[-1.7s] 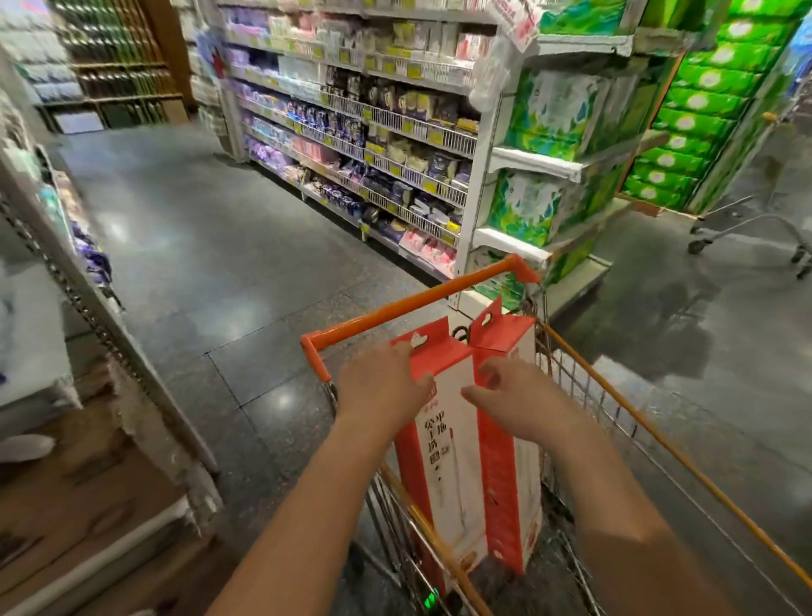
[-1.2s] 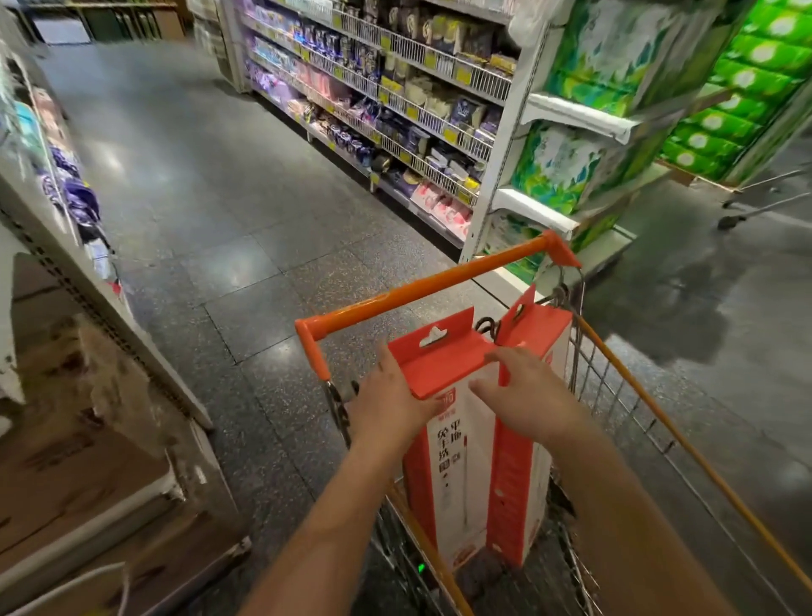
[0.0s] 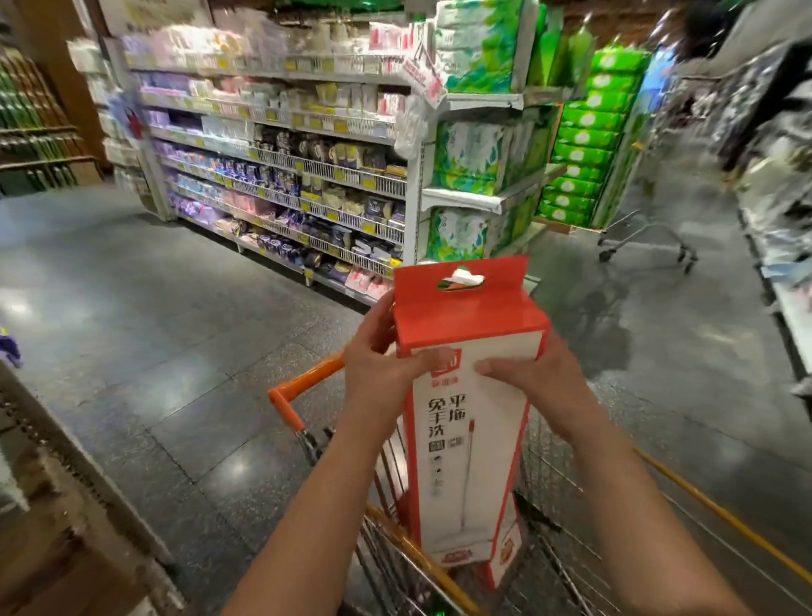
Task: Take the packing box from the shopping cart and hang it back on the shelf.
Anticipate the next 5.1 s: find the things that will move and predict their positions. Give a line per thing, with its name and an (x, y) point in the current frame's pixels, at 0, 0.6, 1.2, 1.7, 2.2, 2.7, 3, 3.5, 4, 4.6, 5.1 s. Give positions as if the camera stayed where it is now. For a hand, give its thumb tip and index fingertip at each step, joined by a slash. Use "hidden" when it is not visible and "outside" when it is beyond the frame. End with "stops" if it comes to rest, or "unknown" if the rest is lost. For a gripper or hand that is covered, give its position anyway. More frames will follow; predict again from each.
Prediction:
red and white mop box: (466, 417) (672, 542) hidden hidden hidden hidden hidden hidden hidden hidden hidden
left hand: (462, 363)/(409, 288) (655, 439)/(609, 335) unknown
right hand: (466, 376)/(494, 322) outside unknown

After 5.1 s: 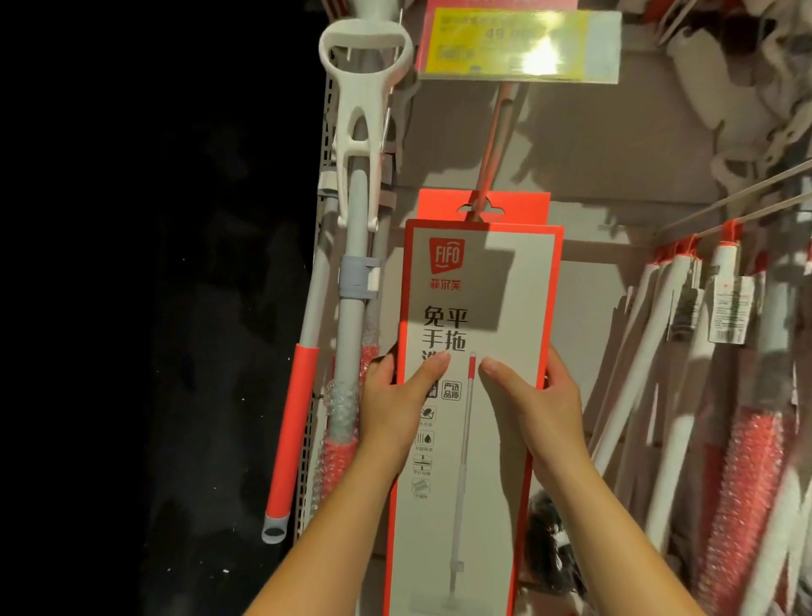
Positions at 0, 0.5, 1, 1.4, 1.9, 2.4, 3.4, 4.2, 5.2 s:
red and white mop box: (468, 411) (461, 433) (465, 420) stops
left hand: (453, 351)/(441, 348) (428, 432)/(408, 395) (404, 600)/(393, 531) outside unknown
right hand: (483, 361)/(507, 327) (486, 442)/(499, 394) outside/(491, 560) outside unknown

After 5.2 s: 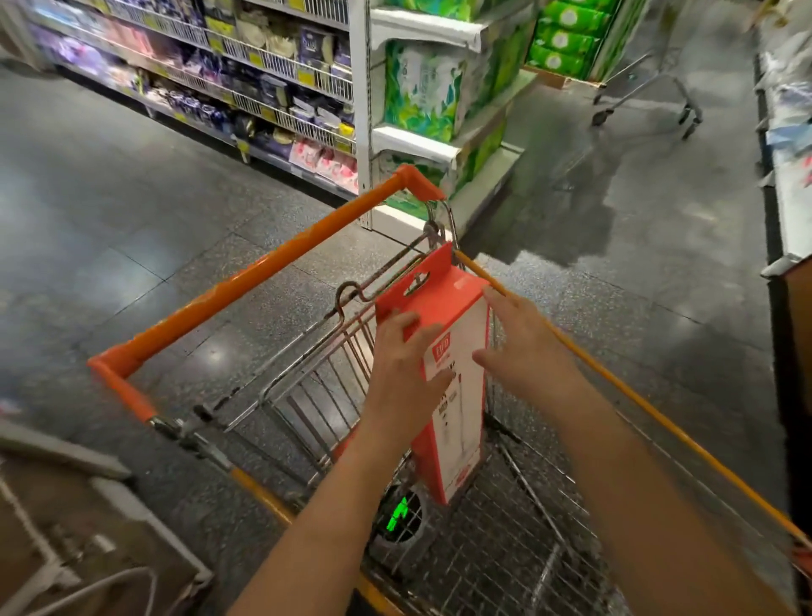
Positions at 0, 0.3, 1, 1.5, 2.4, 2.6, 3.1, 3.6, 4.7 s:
red and white mop box: (447, 387) (462, 389) (477, 390) (540, 378) hidden hidden hidden hidden hidden
left hand: (448, 370)/(439, 325) (473, 390)/(475, 377) (502, 404)/(456, 351) (564, 361)/(503, 242) unknown
right hand: (471, 348)/(482, 278) (490, 359)/(502, 293) (517, 381)/(570, 308) (570, 376)/(618, 328) unknown

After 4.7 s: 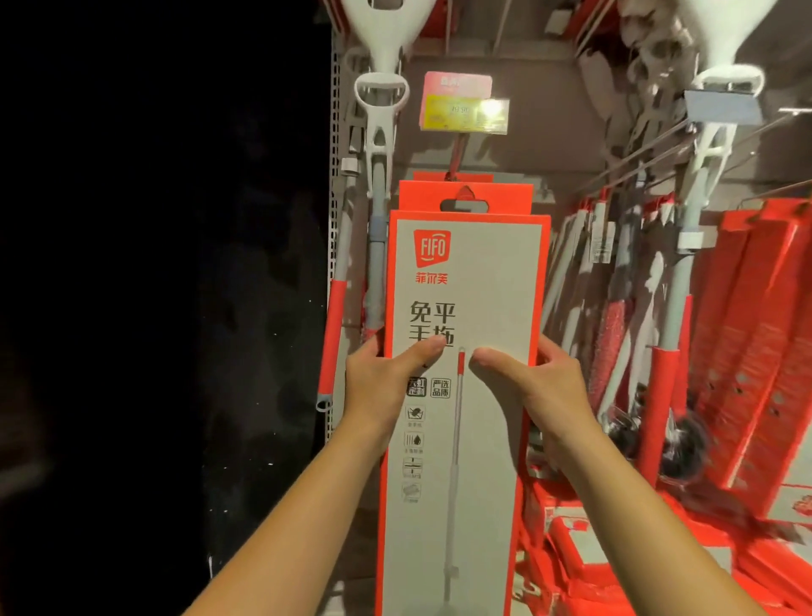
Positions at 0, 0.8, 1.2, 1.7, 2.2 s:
red and white mop box: (458, 413) (456, 303) (450, 306) (448, 317) (454, 338)
left hand: (438, 342)/(428, 326) (441, 256)/(435, 247) (438, 264)/(430, 256) (430, 271)/(427, 262) (435, 297)/(432, 278)
right hand: (474, 353)/(490, 328) (468, 263)/(477, 248) (461, 269)/(472, 257) (468, 271)/(477, 257) (483, 296)/(486, 282)

